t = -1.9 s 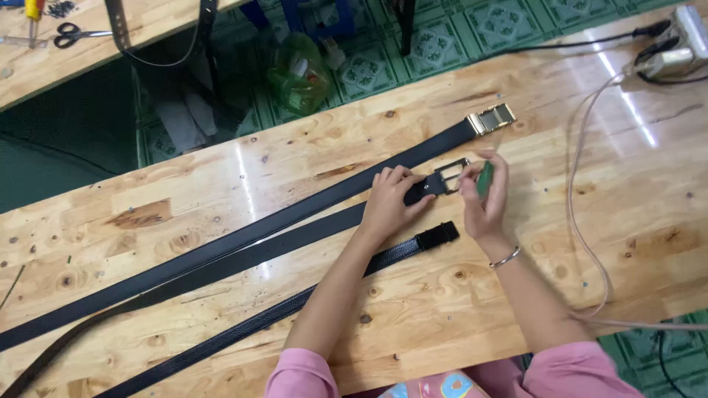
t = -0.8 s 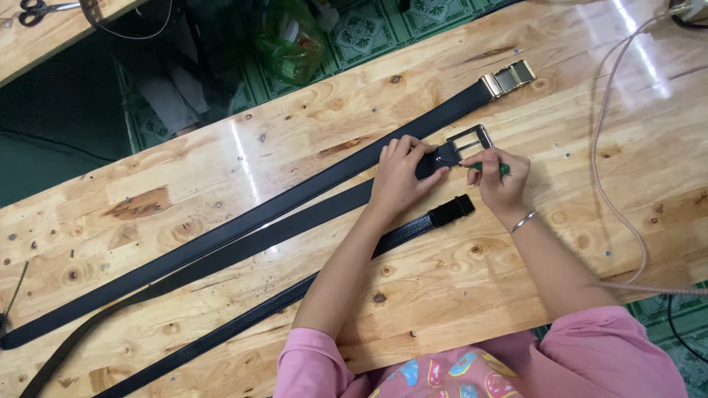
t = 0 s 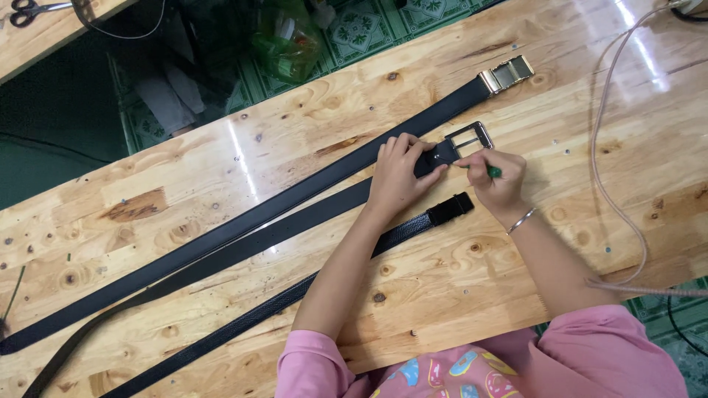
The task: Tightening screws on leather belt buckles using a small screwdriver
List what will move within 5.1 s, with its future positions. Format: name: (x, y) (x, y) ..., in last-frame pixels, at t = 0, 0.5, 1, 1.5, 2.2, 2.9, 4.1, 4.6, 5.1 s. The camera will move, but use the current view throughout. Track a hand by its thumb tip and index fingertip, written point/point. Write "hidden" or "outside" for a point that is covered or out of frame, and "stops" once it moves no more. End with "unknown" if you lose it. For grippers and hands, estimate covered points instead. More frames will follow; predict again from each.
small green-handled screwdriver: (485, 169) (471, 149) (478, 148) (479, 133) (472, 141) (470, 148) (463, 141) (463, 142) (469, 146)
right hand: (472, 150)/(461, 165) (467, 158)/(456, 145) (456, 143)/(469, 153) (454, 136)/(502, 89) (480, 139)/(477, 122) (474, 144)/(474, 134) (464, 141)/(464, 112) (468, 146)/(468, 115) (458, 144)/(464, 133)

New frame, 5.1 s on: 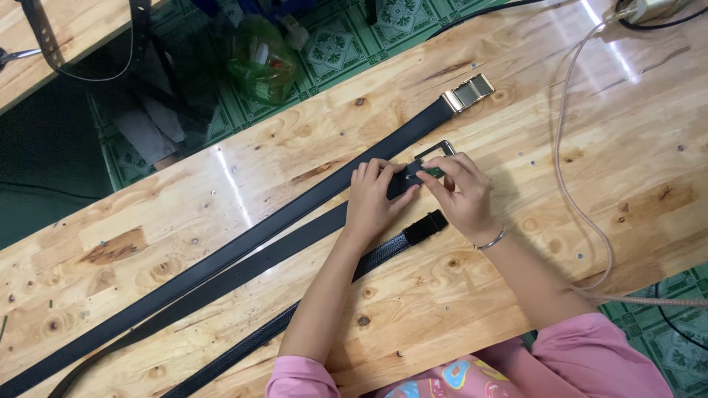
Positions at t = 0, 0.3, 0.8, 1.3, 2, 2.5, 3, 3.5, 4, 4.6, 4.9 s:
small green-handled screwdriver: (433, 172) (436, 167) (429, 173) (440, 175) (436, 176) (437, 175) (437, 176) (450, 168) (452, 165) (448, 177) (438, 181)
textured black belt with black buckle: (288, 317) (288, 317) (288, 317) (288, 317) (288, 317) (288, 317) (288, 317) (288, 317) (293, 317) (300, 300) (303, 298)
left hand: (415, 190)/(403, 168) (415, 190)/(404, 168) (413, 190)/(403, 169) (415, 191)/(402, 169) (415, 190)/(402, 170) (415, 190)/(401, 171) (415, 189)/(403, 170) (373, 175)/(369, 158) (416, 258)/(401, 232) (412, 229)/(397, 213) (410, 228)/(396, 211)
right hand: (423, 171)/(426, 161) (429, 168)/(434, 149) (423, 175)/(423, 155) (426, 170)/(439, 170) (426, 173)/(429, 172) (426, 173)/(427, 169) (424, 174)/(429, 170) (443, 166)/(445, 159) (447, 160)/(448, 153) (455, 154)/(445, 156) (442, 158)/(433, 161)

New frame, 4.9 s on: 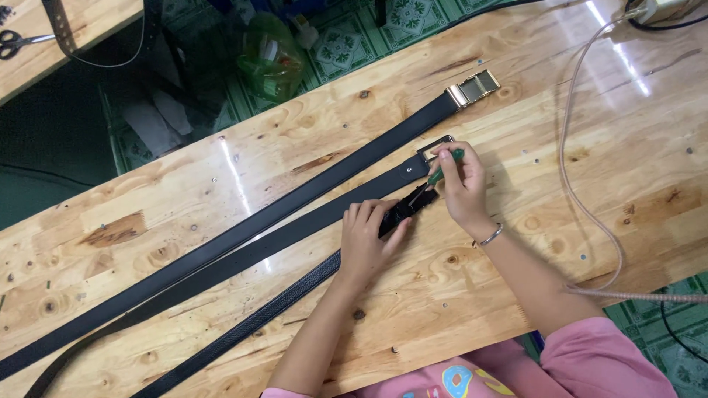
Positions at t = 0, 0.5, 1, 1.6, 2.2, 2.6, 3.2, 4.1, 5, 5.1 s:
small green-handled screwdriver: (439, 174) (439, 172) (441, 176) (438, 184) (404, 244) (384, 257) (421, 256) (447, 174) (453, 170) (454, 170)
textured black belt with black buckle: (299, 289) (299, 288) (300, 286) (297, 289) (294, 294) (294, 295) (294, 292) (312, 279) (318, 273) (319, 272)
left hand: (409, 220)/(396, 203) (405, 218)/(391, 200) (403, 221)/(388, 201) (404, 220)/(388, 199) (396, 234)/(398, 208) (401, 233)/(397, 209) (405, 238)/(410, 207) (413, 221)/(402, 204) (413, 220)/(411, 205) (412, 219)/(410, 205)
right hand: (444, 151)/(435, 154) (449, 150)/(438, 149) (453, 158)/(444, 155) (436, 175)/(436, 167) (384, 240)/(384, 228) (372, 256)/(366, 237) (399, 247)/(391, 233) (443, 157)/(433, 167) (451, 150)/(443, 159) (451, 151)/(442, 159)

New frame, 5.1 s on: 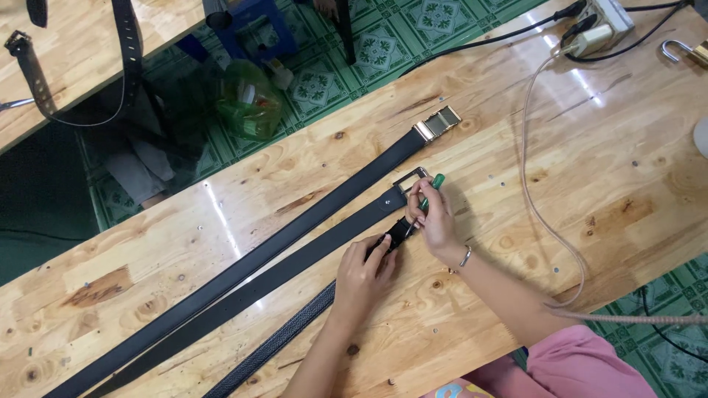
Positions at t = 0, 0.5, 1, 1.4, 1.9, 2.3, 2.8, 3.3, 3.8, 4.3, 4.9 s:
textured black belt with black buckle: (308, 311) (308, 310) (308, 311) (307, 314) (305, 316) (303, 319) (299, 324) (290, 331) stops

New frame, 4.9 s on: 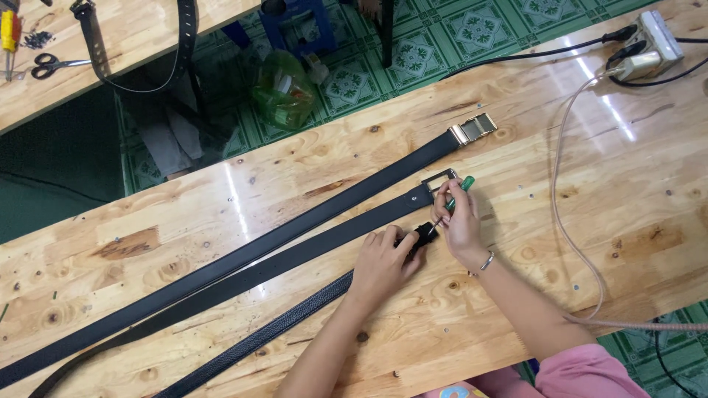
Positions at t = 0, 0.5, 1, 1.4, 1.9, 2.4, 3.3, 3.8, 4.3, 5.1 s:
small green-handled screwdriver: (452, 201) (453, 202) (454, 200) (458, 195) (450, 205) (445, 206) stops
textured black belt with black buckle: (309, 305) (307, 305) (306, 308) (299, 312) (306, 308) (319, 300) (317, 301) (314, 303) (309, 305) (293, 310)
left hand: (421, 249)/(416, 238) (420, 252)/(414, 232) (418, 252)/(416, 233) (401, 240)/(397, 228) (409, 244)/(406, 231) (412, 244)/(407, 228) (411, 244)/(408, 231) (409, 241)/(399, 222) (408, 243)/(403, 225) (406, 243)/(381, 217)
right hand: (450, 182)/(442, 190) (450, 182)/(443, 189) (457, 182)/(445, 189) (468, 185)/(454, 186) (454, 192)/(444, 198) (448, 194)/(437, 199) (443, 199)/(431, 204) (431, 200)/(436, 168) (432, 199)/(441, 176) (438, 200)/(444, 183)

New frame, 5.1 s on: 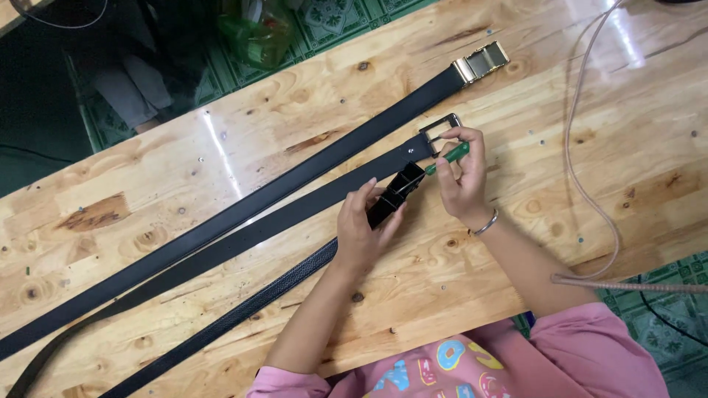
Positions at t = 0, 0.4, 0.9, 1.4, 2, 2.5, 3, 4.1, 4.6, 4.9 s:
small green-handled screwdriver: (442, 160) (441, 162) (441, 161) (439, 166) (424, 190) hidden hidden (380, 238) (466, 176) (468, 159)
textured black belt with black buckle: (281, 284) (282, 286) (283, 286) (287, 282) stops
left hand: (402, 204)/(374, 178) (404, 207)/(377, 180) (407, 209)/(390, 184) (412, 208)/(402, 182) (408, 213)/(407, 189) (397, 218)/(397, 202) (400, 212)/(403, 191) (395, 216)/(391, 210) (412, 209)/(400, 195) (408, 207)/(404, 196)
right hand: (439, 154)/(447, 134) (440, 161)/(450, 129) (440, 157)/(442, 139) (436, 153)/(437, 147) (397, 202)/(413, 161) (380, 240)/(388, 200) (373, 255)/(349, 245) (368, 241)/(352, 228) (461, 167)/(443, 173) (482, 134)/(465, 145)

